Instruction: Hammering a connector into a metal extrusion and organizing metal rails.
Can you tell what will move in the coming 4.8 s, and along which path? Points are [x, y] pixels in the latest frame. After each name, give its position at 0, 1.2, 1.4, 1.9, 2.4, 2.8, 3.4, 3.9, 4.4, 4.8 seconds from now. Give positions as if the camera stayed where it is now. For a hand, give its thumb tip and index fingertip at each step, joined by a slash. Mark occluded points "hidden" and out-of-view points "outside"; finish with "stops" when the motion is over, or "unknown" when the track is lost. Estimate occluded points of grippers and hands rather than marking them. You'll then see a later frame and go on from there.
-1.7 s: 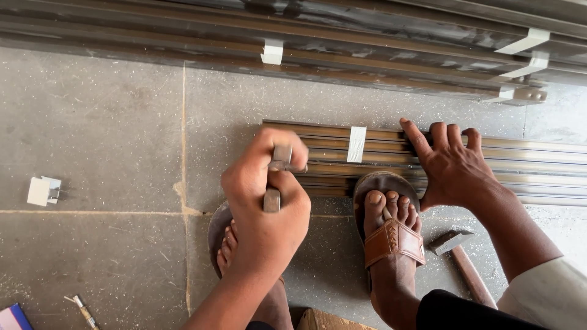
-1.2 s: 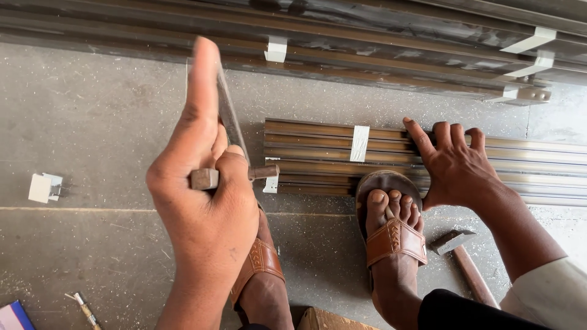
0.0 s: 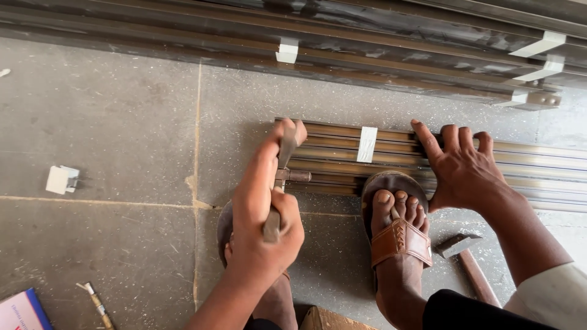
steel hand punch pliers: [283, 179] [282, 191] [281, 192] [256, 163] [289, 179] [259, 190] [274, 198] [267, 207] [278, 198] [272, 210]
left hand: [274, 191]/[291, 130] [285, 184]/[295, 185] [281, 181]/[298, 183] [248, 179]/[223, 96] [278, 192]/[287, 110] [256, 194]/[280, 157] [266, 190]/[290, 173] [268, 200]/[284, 193] [320, 203]/[302, 158] [313, 196]/[289, 201]

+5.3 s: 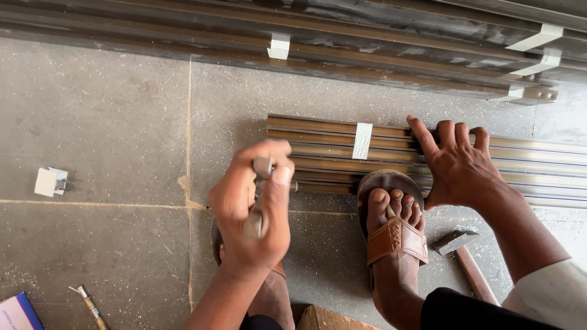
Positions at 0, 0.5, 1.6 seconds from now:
steel hand punch pliers: [260, 191] [159, 176] [212, 194]
left hand: [284, 168]/[287, 157] [136, 153]/[96, 117] [307, 198]/[285, 144]

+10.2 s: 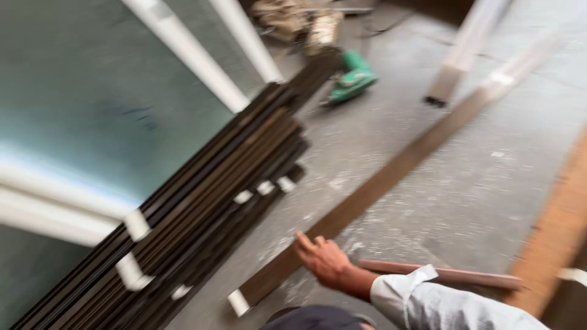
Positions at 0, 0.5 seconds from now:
taped pair of long bronze rails: [404, 165] [363, 210]
right hand: [320, 265]/[300, 241] [267, 305]/[255, 294]

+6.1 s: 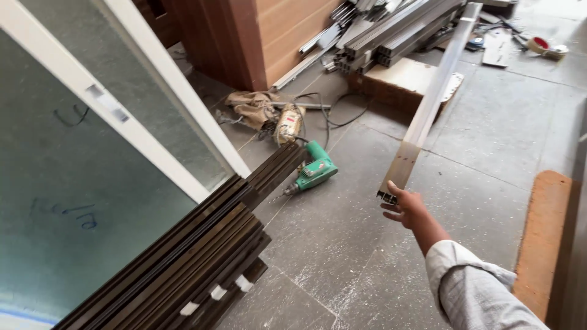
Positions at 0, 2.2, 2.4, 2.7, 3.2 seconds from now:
taped bronze channel rails: [431, 101] [315, 259] stops
right hand: [386, 183]/[393, 194] outside unknown

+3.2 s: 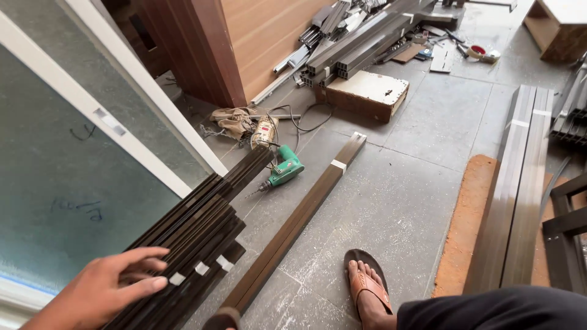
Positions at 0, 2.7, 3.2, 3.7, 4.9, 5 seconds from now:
thick taped bundle of bronze tubes: [381, 44] [403, 54] [422, 83] [443, 104] [434, 76] [434, 76]
marked bundle of uneven bronze tubes: [350, 41] [350, 41] [350, 41] [350, 41] [346, 55] [347, 54]
left hand: [165, 280]/[162, 254] [377, 97]/[366, 108] [408, 152]/[400, 145] [415, 182]/[412, 172] [324, 79]/[311, 75] [325, 77]/[312, 75]
right hand: outside/[522, 315] [398, 73]/[398, 79] [409, 135]/[420, 134] [417, 155]/[434, 151] [362, 100]/[365, 108] [345, 91]/[346, 104]

